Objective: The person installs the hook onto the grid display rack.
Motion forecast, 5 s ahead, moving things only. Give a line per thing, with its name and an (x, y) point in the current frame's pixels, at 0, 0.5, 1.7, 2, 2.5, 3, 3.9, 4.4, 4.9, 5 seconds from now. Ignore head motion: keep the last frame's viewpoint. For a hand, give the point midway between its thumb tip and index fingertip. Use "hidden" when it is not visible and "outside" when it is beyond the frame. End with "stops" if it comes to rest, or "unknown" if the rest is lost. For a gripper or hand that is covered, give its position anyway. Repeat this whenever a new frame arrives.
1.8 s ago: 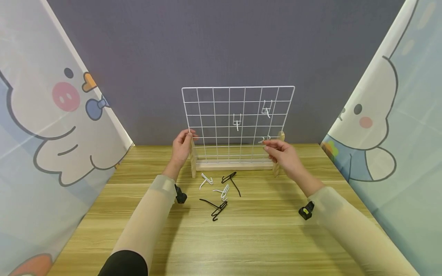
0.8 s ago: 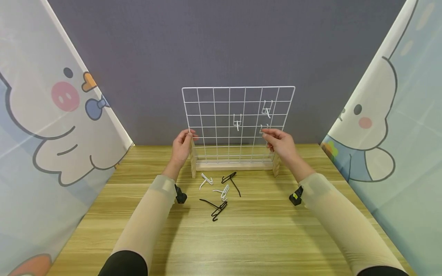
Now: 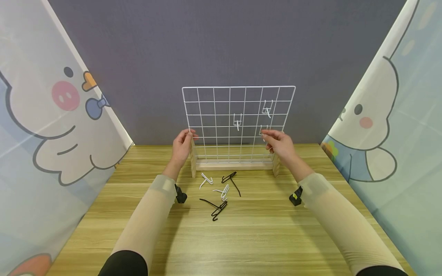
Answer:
long black wire hook: (231, 179) (231, 179) (231, 179) (231, 179) (231, 179) (231, 178) (231, 177) (234, 174) (236, 170) (236, 169)
right hand: (264, 134) (267, 136) (241, 180) (236, 181) (232, 185) (233, 187) (233, 185) (236, 181) (238, 175) (237, 174)

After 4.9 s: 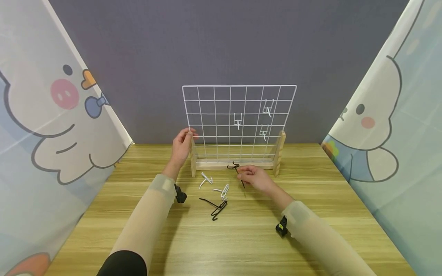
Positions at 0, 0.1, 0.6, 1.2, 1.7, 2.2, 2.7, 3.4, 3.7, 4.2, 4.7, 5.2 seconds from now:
long black wire hook: (236, 169) (236, 169) (229, 160) (217, 141) (210, 130) (208, 126) (206, 126) (209, 125) stops
right hand: (238, 175) (237, 174) (229, 166) (215, 145) (207, 133) (205, 127) (203, 126) (204, 125) (205, 127) (205, 128) (207, 130) (213, 140)

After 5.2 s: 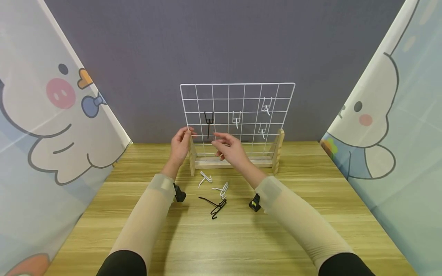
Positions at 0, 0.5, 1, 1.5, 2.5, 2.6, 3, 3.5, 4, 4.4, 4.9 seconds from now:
short white wire hook: (222, 190) (222, 190) (222, 190) (222, 191) (224, 189) (226, 188) (236, 185) (244, 187) (244, 187) (244, 189) (243, 191)
right hand: (211, 139) (222, 165) (225, 182) (225, 188) (228, 188) (230, 188) (242, 187) (251, 192) (252, 194) (252, 196) (250, 198)

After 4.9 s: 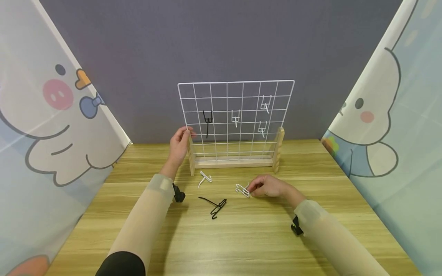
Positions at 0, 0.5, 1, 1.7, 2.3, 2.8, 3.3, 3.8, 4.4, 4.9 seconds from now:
short white wire hook: (243, 190) (243, 190) (243, 190) (244, 191) (243, 180) (242, 167) (237, 151) (236, 140) stops
right hand: (251, 198) (251, 190) (246, 190) (247, 195) (247, 185) (245, 174) (239, 155) (236, 145) (233, 141) (234, 142)

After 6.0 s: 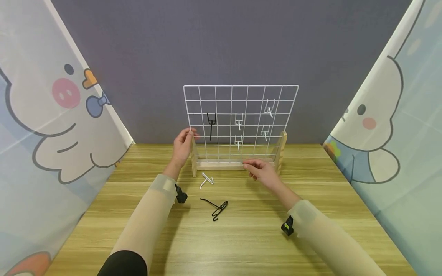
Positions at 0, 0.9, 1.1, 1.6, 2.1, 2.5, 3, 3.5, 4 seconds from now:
long black wire hook: (218, 208) (218, 208) (218, 208) (218, 208) (227, 203) (237, 193) (239, 193) (235, 196) (230, 199)
right hand: (244, 165) (228, 199) (225, 204) (225, 209) (233, 203) (245, 194) (247, 199) (241, 206) (234, 208)

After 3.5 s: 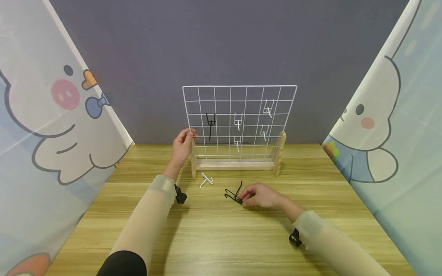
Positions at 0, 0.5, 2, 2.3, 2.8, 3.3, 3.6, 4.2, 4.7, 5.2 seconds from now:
long black wire hook: (235, 195) (229, 199) (230, 200) (230, 197) (232, 189) (242, 176) (245, 167) (244, 153) (229, 132) (227, 114)
right hand: (241, 206) (234, 207) (238, 207) (237, 205) (238, 199) (244, 185) (247, 176) (245, 162) (231, 140) (224, 119)

